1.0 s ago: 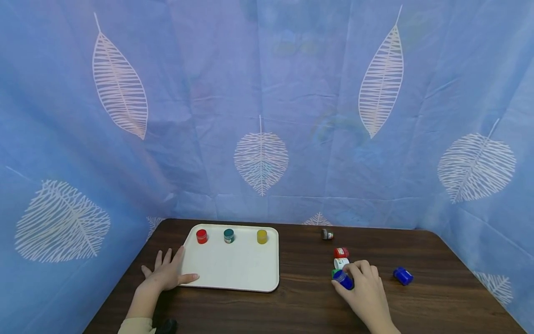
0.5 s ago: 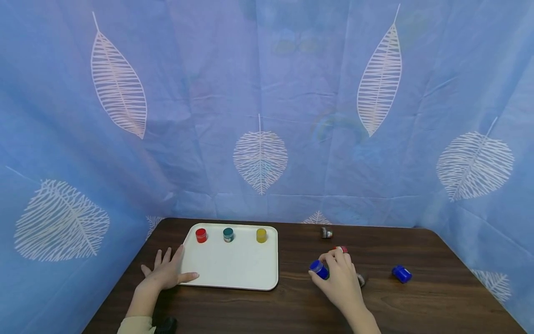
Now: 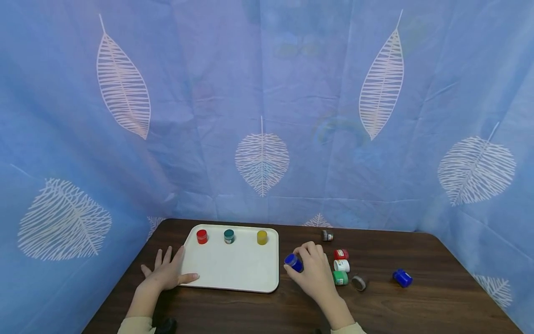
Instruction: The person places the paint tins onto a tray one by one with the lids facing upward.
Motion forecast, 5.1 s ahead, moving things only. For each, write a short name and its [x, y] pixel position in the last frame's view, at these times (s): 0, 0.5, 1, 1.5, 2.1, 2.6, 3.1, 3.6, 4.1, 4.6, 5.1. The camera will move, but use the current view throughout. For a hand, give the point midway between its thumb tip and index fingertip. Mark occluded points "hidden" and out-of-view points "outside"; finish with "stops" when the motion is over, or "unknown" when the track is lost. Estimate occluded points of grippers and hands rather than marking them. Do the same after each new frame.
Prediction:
blue paint tin: [294, 263] [266, 252] [246, 251] [228, 251] [216, 252] [207, 252] [201, 253] [196, 252] stops
right hand: [295, 262] [268, 252] [249, 251] [231, 250] [219, 253] [212, 254] [206, 254] [201, 252] [200, 251] [210, 254] [226, 257]

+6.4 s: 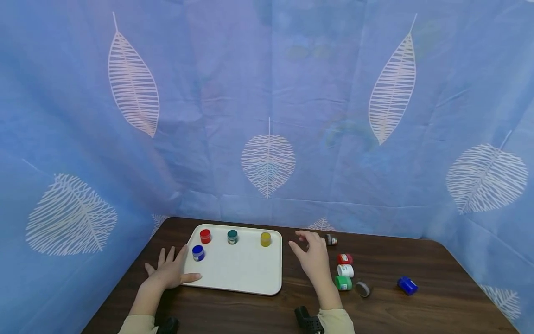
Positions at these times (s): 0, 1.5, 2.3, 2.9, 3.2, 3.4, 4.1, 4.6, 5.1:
blue paint tin: [407, 286] [407, 286] [407, 283] [408, 283] [406, 281] [402, 277] [389, 263] [369, 247] [348, 240]
right hand: [299, 237] [419, 268] [409, 279] [410, 281] [410, 278] [407, 274] [395, 260] [374, 246] [354, 238]

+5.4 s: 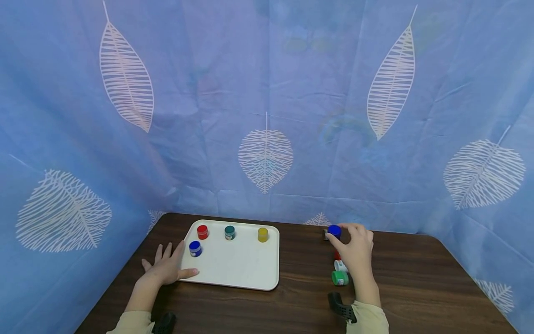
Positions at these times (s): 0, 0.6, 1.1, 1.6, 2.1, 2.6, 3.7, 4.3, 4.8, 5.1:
blue paint tin: [334, 232] [302, 234] [280, 242] [261, 249] [247, 252] [238, 251] [227, 250] stops
right hand: [339, 231] [305, 234] [282, 242] [264, 248] [250, 252] [241, 252] [231, 249] [230, 248] [239, 246] [249, 247]

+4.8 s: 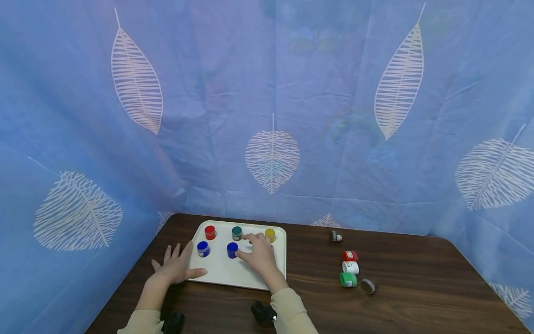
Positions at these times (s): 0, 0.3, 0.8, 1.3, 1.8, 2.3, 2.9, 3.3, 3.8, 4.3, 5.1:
right hand: [246, 246] [256, 248] [274, 246] [288, 247] [307, 251] [329, 258] [355, 265] [367, 272] [372, 286] [377, 290] [372, 294]

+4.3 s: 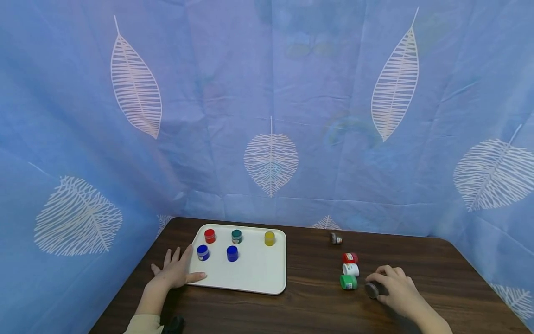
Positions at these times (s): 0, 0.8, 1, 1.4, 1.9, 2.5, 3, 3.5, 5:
brown paint tin: [372, 290] [369, 291] [365, 286] [350, 277] [330, 273] [302, 263] [282, 254] [270, 247] [269, 255]
right hand: [377, 292] [372, 296] [368, 291] [352, 279] [332, 275] [305, 264] [286, 256] [274, 248] [274, 254]

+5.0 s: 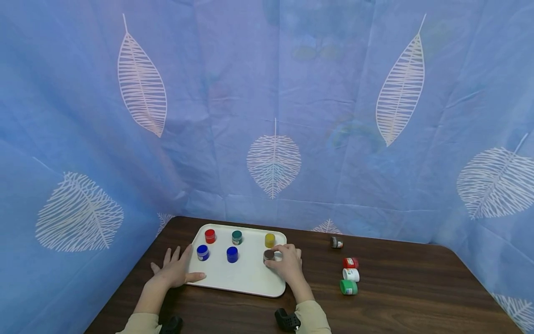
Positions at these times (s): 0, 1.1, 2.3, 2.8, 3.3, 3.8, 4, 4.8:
green paint tin: [349, 288] [349, 288] [349, 288] [349, 288] [349, 286] [353, 285] [354, 286] [348, 272]
right hand: [274, 256] [308, 244] [371, 270] [361, 282] [359, 284] [362, 281] [362, 281] [354, 266]

